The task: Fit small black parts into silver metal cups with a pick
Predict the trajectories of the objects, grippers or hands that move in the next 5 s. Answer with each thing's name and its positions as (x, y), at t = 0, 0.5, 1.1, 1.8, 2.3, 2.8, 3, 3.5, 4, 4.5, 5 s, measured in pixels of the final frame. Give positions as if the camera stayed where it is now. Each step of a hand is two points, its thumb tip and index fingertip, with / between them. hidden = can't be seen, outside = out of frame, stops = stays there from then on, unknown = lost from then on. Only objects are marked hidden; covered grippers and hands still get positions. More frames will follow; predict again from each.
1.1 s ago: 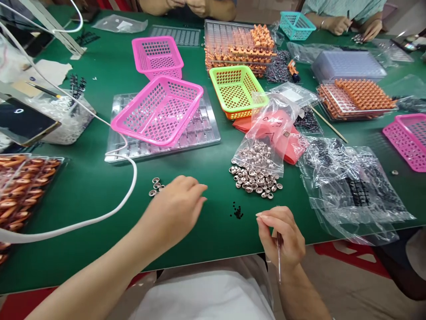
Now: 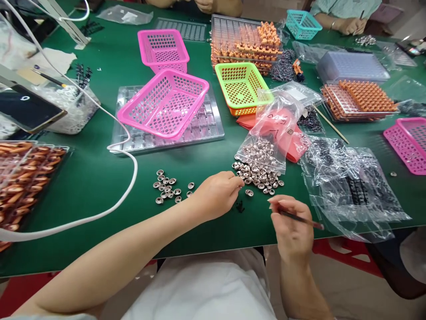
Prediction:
metal tweezers: (297, 218) (281, 211) (273, 213) (272, 217) (272, 216) (271, 218) (270, 218) (270, 220) (268, 221) stops
silver metal cup: (240, 186) (227, 201) (228, 204) (229, 204) (229, 204) (228, 208) (228, 207) (227, 206) (229, 208) (229, 205) (230, 204)
left hand: (237, 188)/(242, 190) (223, 200)/(232, 203) (226, 201)/(234, 204) (228, 206)/(234, 204) (227, 207)/(236, 205) (229, 212)/(226, 209) (228, 210)/(225, 208) (230, 208)/(237, 204) (232, 214)/(235, 208) (231, 211)/(236, 204) (229, 207)/(235, 205)
right hand: (277, 213)/(280, 205) (299, 208)/(269, 200) (262, 213)/(263, 207) (259, 217)/(258, 210) (259, 217)/(258, 210) (258, 217)/(257, 211) (257, 217)/(255, 212) (256, 218)/(252, 213) stops

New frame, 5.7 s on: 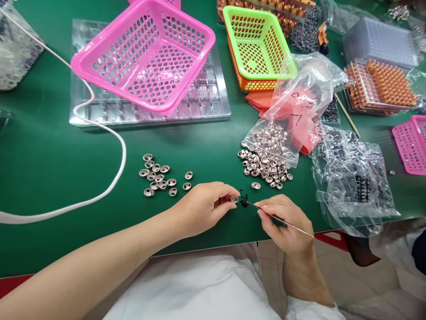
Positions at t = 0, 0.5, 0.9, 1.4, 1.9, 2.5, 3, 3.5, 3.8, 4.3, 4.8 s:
metal tweezers: (280, 220) (278, 225) (276, 226) (276, 231) (301, 240) (267, 250) (268, 258) (270, 258) (270, 258) (270, 259) (274, 257)
silver metal cup: (235, 198) (236, 201) (236, 202) (237, 203) (240, 210) (243, 220) (245, 223) (246, 223) (245, 224) (246, 225) (244, 223)
left hand: (233, 203)/(239, 200) (235, 206)/(240, 202) (235, 206)/(241, 202) (235, 206)/(242, 202) (241, 213)/(248, 209) (241, 222)/(249, 220) stops
right hand: (262, 214)/(262, 211) (257, 218)/(259, 216) (257, 218)/(257, 216) (255, 221)/(255, 219) (277, 224)/(269, 216) (252, 234)/(244, 235) (253, 238)/(246, 239) (252, 242)/(245, 243) stops

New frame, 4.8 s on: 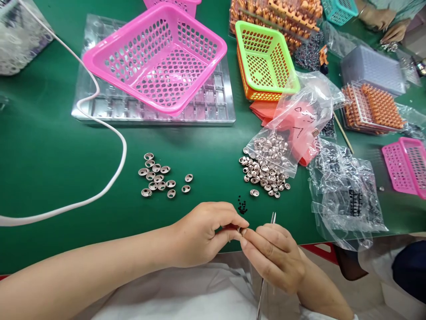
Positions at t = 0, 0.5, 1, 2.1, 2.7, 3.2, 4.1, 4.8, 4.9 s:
metal tweezers: (270, 268) (275, 266) (287, 273) (309, 247) (310, 234) (287, 217) (278, 221) (288, 229) (289, 233)
silver metal cup: (242, 230) (244, 227) (243, 226) (182, 173) stops
silver metal cup: hidden hidden hidden hidden (242, 201) (232, 191) (234, 196) (237, 202) (239, 208)
left hand: (241, 232)/(250, 231) (244, 232)/(251, 230) (243, 228)/(249, 223) (255, 198)/(254, 193) (241, 203)/(244, 202) (232, 195)/(237, 194) (233, 199)/(236, 197) (235, 206)/(242, 203) (237, 210)/(244, 207)

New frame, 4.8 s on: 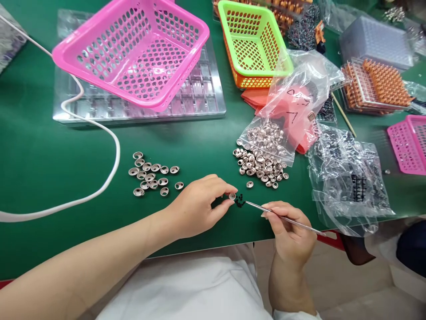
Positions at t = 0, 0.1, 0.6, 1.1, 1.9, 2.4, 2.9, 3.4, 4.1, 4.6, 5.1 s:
metal tweezers: (286, 219) (286, 223) (277, 225) (276, 226) (277, 226) (275, 228) (275, 230) (274, 232) (273, 237) (275, 238) (272, 243)
silver metal cup: (232, 196) (235, 201) (234, 202) (235, 203) (235, 203) (235, 203) (235, 202) (234, 202) (235, 202) (236, 202) (239, 209)
left hand: (231, 199)/(237, 196) (233, 203)/(239, 200) (235, 206)/(241, 202) (235, 206)/(241, 203) (234, 206)/(242, 204) (235, 206)/(241, 202) (235, 206)/(241, 201) (235, 206)/(241, 201) (235, 206)/(240, 201) (236, 206)/(241, 200) (239, 213)/(246, 208)
right hand: (267, 213)/(273, 213) (267, 216)/(273, 215) (259, 218)/(261, 217) (257, 219)/(258, 218) (257, 219)/(259, 216) (256, 221)/(256, 218) (256, 221)/(256, 219) (255, 222)/(255, 220) (254, 224)/(252, 223) (255, 225)/(253, 224) unknown

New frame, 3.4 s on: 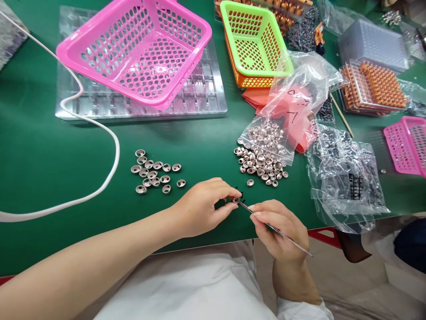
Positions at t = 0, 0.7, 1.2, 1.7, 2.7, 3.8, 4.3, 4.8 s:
metal tweezers: (275, 228) (273, 233) (275, 234) (272, 239) (266, 248) (267, 252) (267, 252) (268, 249)
silver metal cup: (236, 200) (236, 200) (237, 200) (240, 206) (243, 221) stops
left hand: (236, 203)/(242, 198) (236, 203)/(241, 199) (237, 204)/(242, 198) (240, 210)/(247, 205) (244, 222)/(249, 224) stops

